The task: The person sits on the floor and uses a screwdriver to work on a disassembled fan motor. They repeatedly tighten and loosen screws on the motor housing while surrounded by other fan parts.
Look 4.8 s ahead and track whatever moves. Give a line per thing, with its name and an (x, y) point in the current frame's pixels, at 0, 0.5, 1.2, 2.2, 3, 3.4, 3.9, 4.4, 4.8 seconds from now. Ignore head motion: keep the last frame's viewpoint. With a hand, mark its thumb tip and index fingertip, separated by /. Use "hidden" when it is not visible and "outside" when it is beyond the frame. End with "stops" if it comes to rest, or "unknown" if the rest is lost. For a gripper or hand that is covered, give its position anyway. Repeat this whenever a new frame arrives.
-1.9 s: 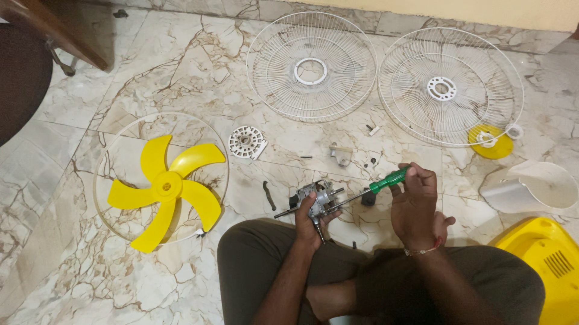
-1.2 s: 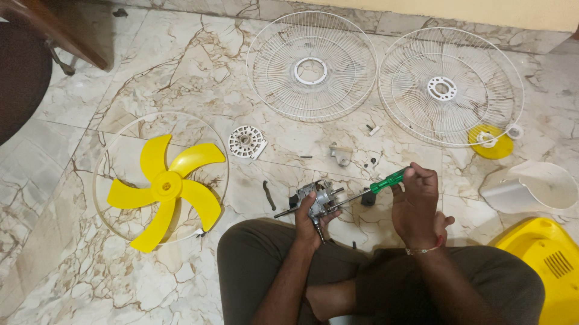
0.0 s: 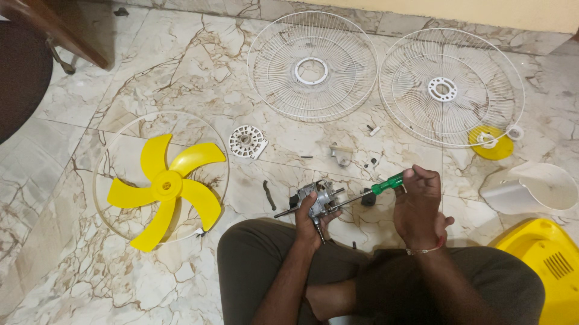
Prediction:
green-handled screwdriver: (374, 190) (373, 188) (373, 188) (372, 188) (373, 189) (371, 187) (409, 192) (354, 210) (354, 211)
right hand: (409, 173)/(415, 166) (412, 172)/(413, 166) (408, 173)/(414, 165) (410, 173)/(412, 165) (409, 172)/(412, 167) (411, 174)/(410, 162) (427, 167)/(431, 159) (336, 210)/(339, 212) (334, 210)/(337, 216)

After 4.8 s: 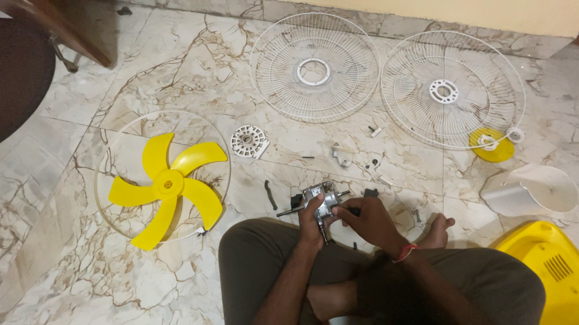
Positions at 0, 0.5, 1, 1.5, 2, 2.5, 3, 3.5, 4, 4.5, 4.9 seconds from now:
grey metal fan motor: (319, 200) (319, 199) (319, 200) (316, 203) (290, 202) (298, 202) (316, 205) (331, 207) (328, 215) (324, 205) (320, 204)
green-handled screwdriver: (355, 211) (357, 208) (379, 195) (381, 184) (336, 167) (344, 174) (357, 200) (362, 215) (399, 202) (432, 191) (435, 183)
long dark screw: hidden hidden (348, 198) (349, 182) (315, 167) (305, 158) (310, 162) stops
left hand: (318, 197)/(324, 192) (317, 195)/(324, 191) (316, 196)/(323, 191) (311, 198)/(323, 193) (283, 201)/(297, 191) (292, 201)/(299, 187) (312, 208)/(317, 194) (296, 198)/(332, 190) (304, 196)/(332, 194) (303, 195)/(323, 187) (293, 191)/(322, 187)
right hand: (335, 210)/(338, 217) (339, 211)/(338, 210) (360, 198)/(358, 195) (361, 183)/(359, 181) (322, 167)/(323, 165) (312, 162)/(315, 156) (340, 213)/(340, 194) (330, 230)/(337, 182) (344, 233)/(331, 189) (449, 178)/(453, 165) (472, 171)/(492, 159)

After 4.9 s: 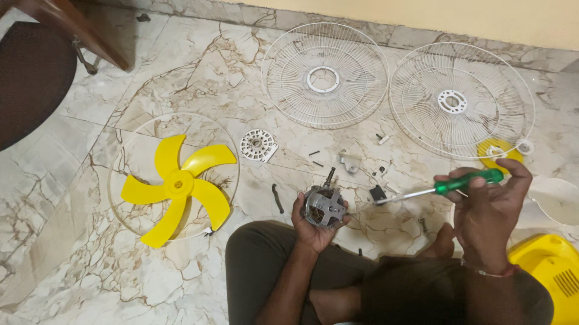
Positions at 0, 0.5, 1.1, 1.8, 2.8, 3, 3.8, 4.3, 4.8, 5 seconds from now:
green-handled screwdriver: (438, 189) (323, 256) (348, 253) (414, 181) (368, 202) (366, 204) (365, 202) (358, 203) (368, 203) (368, 201)
left hand: (298, 193)/(326, 190) (302, 195)/(337, 195) (301, 193)/(334, 194) (299, 193)/(330, 192) (311, 199)/(328, 186) (310, 199)/(325, 186) (310, 200)/(322, 189) (307, 199)/(322, 190) (305, 196)/(328, 189) (305, 195)/(327, 190)
right hand: (474, 178)/(494, 166) (326, 267)/(312, 225) (340, 246)/(332, 213) (445, 178)/(460, 165) (390, 201)/(419, 191) (386, 202)/(419, 194) (397, 197)/(412, 191) (393, 203)/(400, 194) (402, 199)/(415, 192) (405, 195)/(419, 181)

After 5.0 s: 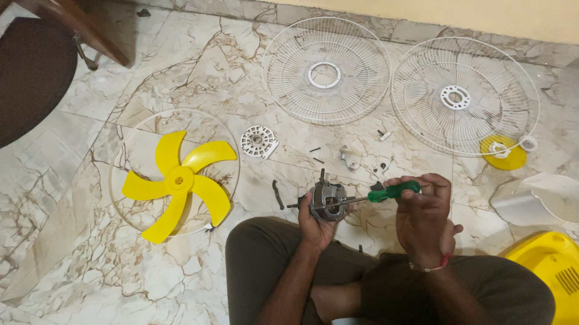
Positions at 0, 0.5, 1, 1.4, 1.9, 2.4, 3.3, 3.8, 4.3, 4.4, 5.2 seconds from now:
right hand: (408, 192)/(422, 177) (417, 192)/(424, 181) (415, 188)/(418, 176) (410, 187)/(418, 178) (414, 187)/(419, 179) (412, 185)/(414, 174) (418, 184)/(416, 173) (410, 184)/(414, 173) stops

